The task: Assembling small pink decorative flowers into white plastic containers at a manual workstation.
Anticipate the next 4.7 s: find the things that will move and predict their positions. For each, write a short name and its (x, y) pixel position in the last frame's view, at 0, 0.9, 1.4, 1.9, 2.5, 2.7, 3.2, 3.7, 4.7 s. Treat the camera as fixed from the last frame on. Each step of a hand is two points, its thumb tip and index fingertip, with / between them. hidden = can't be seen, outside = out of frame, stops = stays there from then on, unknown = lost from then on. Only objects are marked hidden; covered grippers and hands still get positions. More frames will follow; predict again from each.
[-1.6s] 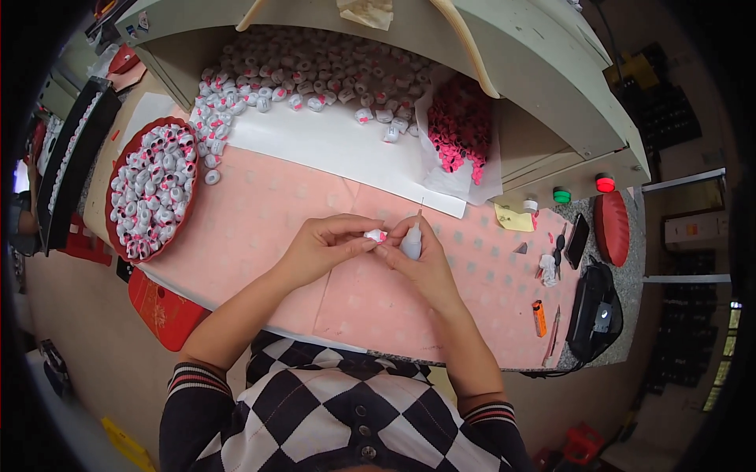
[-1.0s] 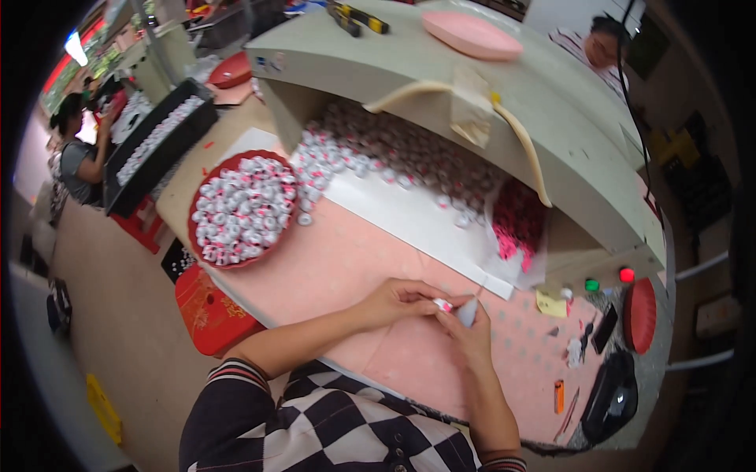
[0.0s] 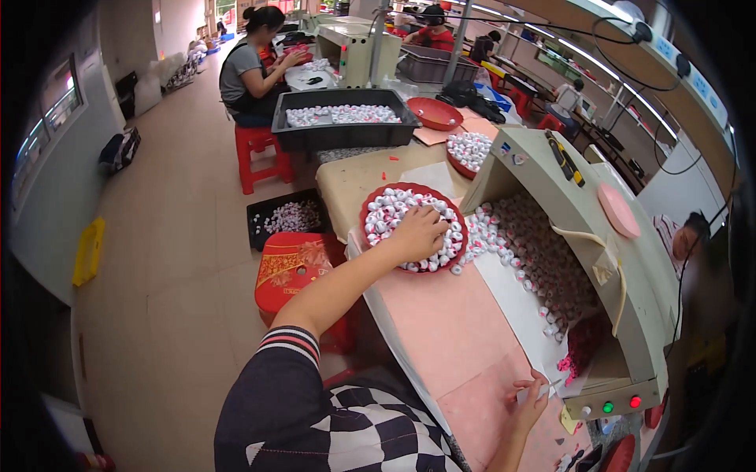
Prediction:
small translucent glue bottle: (523, 395) (519, 423) (538, 455) (536, 454) (534, 454) (534, 459) (534, 455) (530, 448) (522, 437)
heap of white plastic shells: (537, 260) (537, 260) (537, 260) (523, 265) (533, 289) (536, 301) (535, 292) (552, 279) (562, 296)
left hand: (439, 238)/(440, 230) outside outside (497, 238)/(487, 209) (550, 261)/(549, 237) (551, 264)/(552, 245) (560, 249)/(562, 233) (572, 305)/(578, 295) (594, 345)/(602, 331)
right hand: (538, 379)/(533, 372) (514, 413)/(515, 406) (534, 442)/(537, 436) (532, 444)/(534, 439) (531, 443)/(533, 439) (533, 448)/(534, 446) (533, 446)/(533, 445) (527, 439)/(534, 436) (516, 427)/(524, 422)

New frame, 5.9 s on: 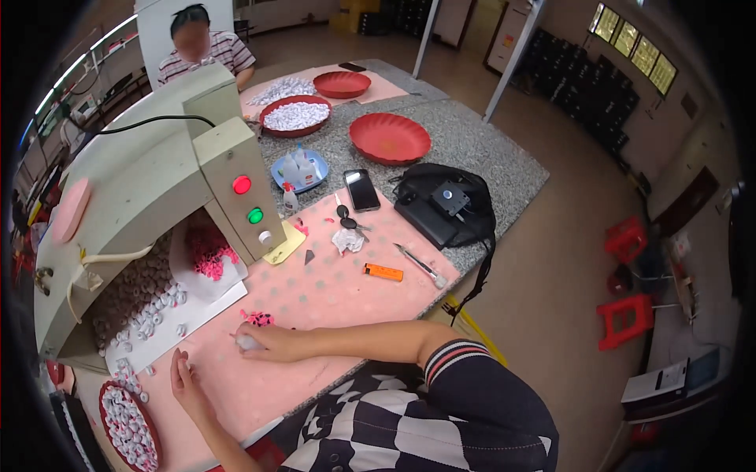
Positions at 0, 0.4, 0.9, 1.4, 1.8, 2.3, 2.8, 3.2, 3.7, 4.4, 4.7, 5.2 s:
small translucent glue bottle: (249, 342) (270, 321) (281, 322) (283, 331) (282, 331) (284, 332) (284, 332) (283, 328) (285, 325) (297, 301) (294, 305) (283, 324)
white plastic shell with pink marking: (189, 367) (241, 345) (244, 350) (245, 350) (247, 349) (246, 349) (248, 346) (247, 346) (247, 346) (246, 347) (250, 347) (262, 348)
left hand: (184, 363)/(180, 350) (248, 348)/(237, 332) (257, 356)/(239, 338) (257, 354)/(242, 337) (259, 355)/(244, 337) (258, 354)/(242, 335) (260, 353)/(245, 337) (259, 353)/(246, 338) (259, 353)/(246, 338) (257, 353)/(242, 340) (262, 354)/(248, 338) (270, 359)/(262, 341)
right hand: (248, 361)/(246, 347) (269, 332)/(261, 317) (279, 328)/(278, 316) (281, 339)/(280, 324) (280, 339)/(280, 325) (281, 339)/(283, 327) (280, 341)/(281, 327) (280, 334)/(283, 322) (279, 330)/(285, 320) (285, 311)/(285, 302) (282, 324)/(281, 317) (275, 345)/(278, 341)

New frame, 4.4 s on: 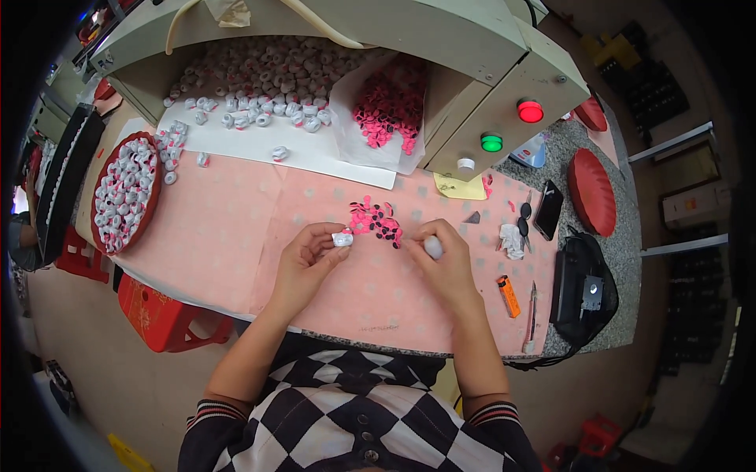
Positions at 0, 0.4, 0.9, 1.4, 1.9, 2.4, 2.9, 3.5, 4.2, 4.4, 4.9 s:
small translucent glue bottle: (432, 247) (430, 249) (401, 255) (398, 263) (400, 263) (410, 253) (403, 250) (410, 264) stops
white plastic shell with pink marking: (343, 238) (350, 244) (360, 257) (363, 261) (363, 265) hidden hidden hidden hidden hidden hidden
white plastic shell with pink marking: (280, 153) (280, 153) (280, 153) (280, 153) (280, 153) (280, 153) (301, 205) (343, 243) stops
left hand: (344, 252)/(340, 224) (350, 259)/(350, 230) (352, 270)/(362, 246) (354, 271)/(362, 250) (352, 275)/(363, 258) (177, 166)/(163, 147) (304, 212)/(308, 191) (348, 256)/(343, 232) stops
right hand: (411, 243)/(421, 236) (400, 253)/(405, 245) (374, 265)/(378, 264) (368, 273)/(376, 256) (366, 275)/(375, 262) (386, 250)/(396, 232) (398, 259)/(401, 246) (398, 269)/(408, 254) stops

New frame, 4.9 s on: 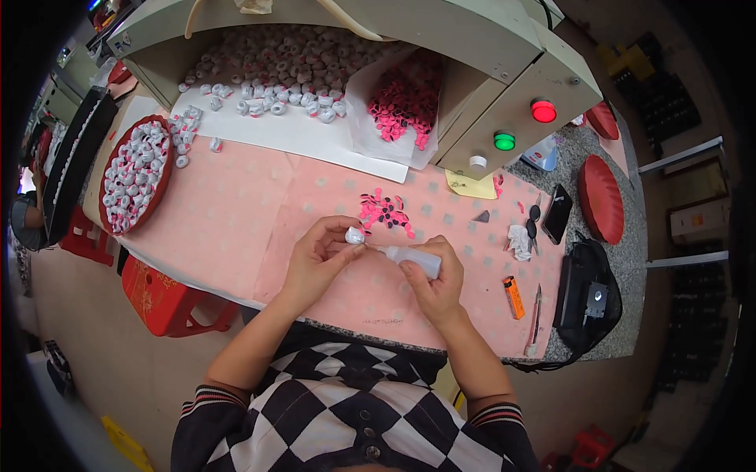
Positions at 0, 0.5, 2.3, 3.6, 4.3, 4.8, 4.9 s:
white plastic shell with pink marking: (354, 236) (356, 235) (383, 255) (375, 256) (376, 260) (334, 231) (243, 185)
left hand: (358, 249)/(354, 224) (359, 249)/(355, 225) (373, 265)/(375, 240) (364, 266)/(379, 244) (364, 268)/(375, 253) (318, 237)/(325, 217) (244, 197)/(241, 177)
right hand: (401, 263)/(415, 252) (403, 261)/(416, 250) (396, 258)/(399, 248) (386, 262)/(394, 260) (377, 276)/(385, 257) (399, 251)/(392, 249) (408, 245)/(398, 242)

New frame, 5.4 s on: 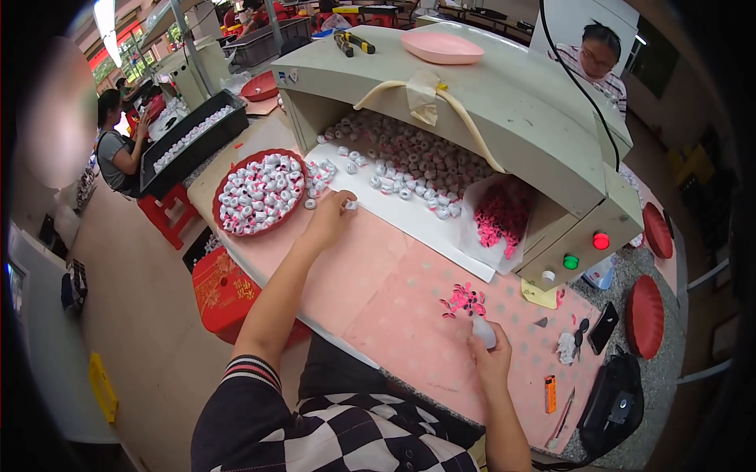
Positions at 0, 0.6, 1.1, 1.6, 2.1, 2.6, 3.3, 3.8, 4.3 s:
small translucent glue bottle: (483, 332) (483, 331) (480, 333) (479, 335) (482, 334) (483, 334) (483, 335) (462, 325) (477, 320)
white plastic shell with pink marking: (350, 204) (437, 301) (437, 307) (438, 307) (439, 306) (439, 306) (421, 276) (422, 273) (443, 309)
left hand: (354, 212)/(354, 200) (435, 313)/(443, 295) (436, 316)/(443, 299) (436, 317)/(443, 300) (436, 315)/(441, 297) (435, 316)/(441, 298) (421, 286)/(421, 271) (419, 281)/(420, 266) (436, 316)/(443, 301)
right hand: (472, 336)/(477, 329) (479, 332)/(488, 326) (473, 335)/(484, 329) (472, 336)/(482, 331) (474, 335)/(485, 330) (475, 334)/(485, 330) (470, 329)/(478, 329) (451, 321)/(458, 314) (456, 317)/(455, 304)

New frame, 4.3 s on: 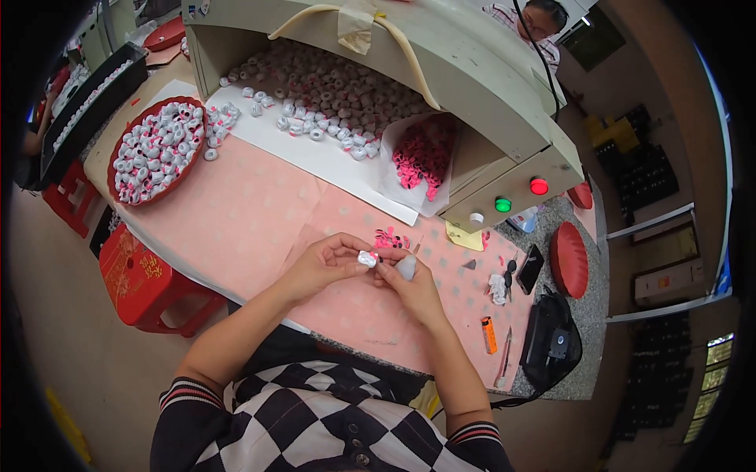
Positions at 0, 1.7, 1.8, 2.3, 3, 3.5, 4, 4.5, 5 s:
small translucent glue bottle: (406, 267) (400, 281) (398, 282) (406, 282) (405, 274) (412, 267) (407, 275) stops
white plastic shell with pink marking: (367, 258) (371, 273) (371, 274) (369, 268) hidden hidden hidden hidden hidden
white plastic shell with pink marking: hidden hidden hidden hidden (347, 153) (354, 220) (352, 250) stops
left hand: (363, 267)/(368, 249) (361, 276)/(369, 264) (361, 276)/(369, 266) (352, 262)/(364, 252) (347, 159)/(351, 144) (356, 226)/(355, 203) (352, 260)/(354, 238) stops
right hand: (383, 265)/(380, 252) (372, 285)/(380, 272) (371, 286)/(380, 274) (380, 277)/(381, 269) (385, 271)/(396, 261) (400, 278)/(406, 267) stops

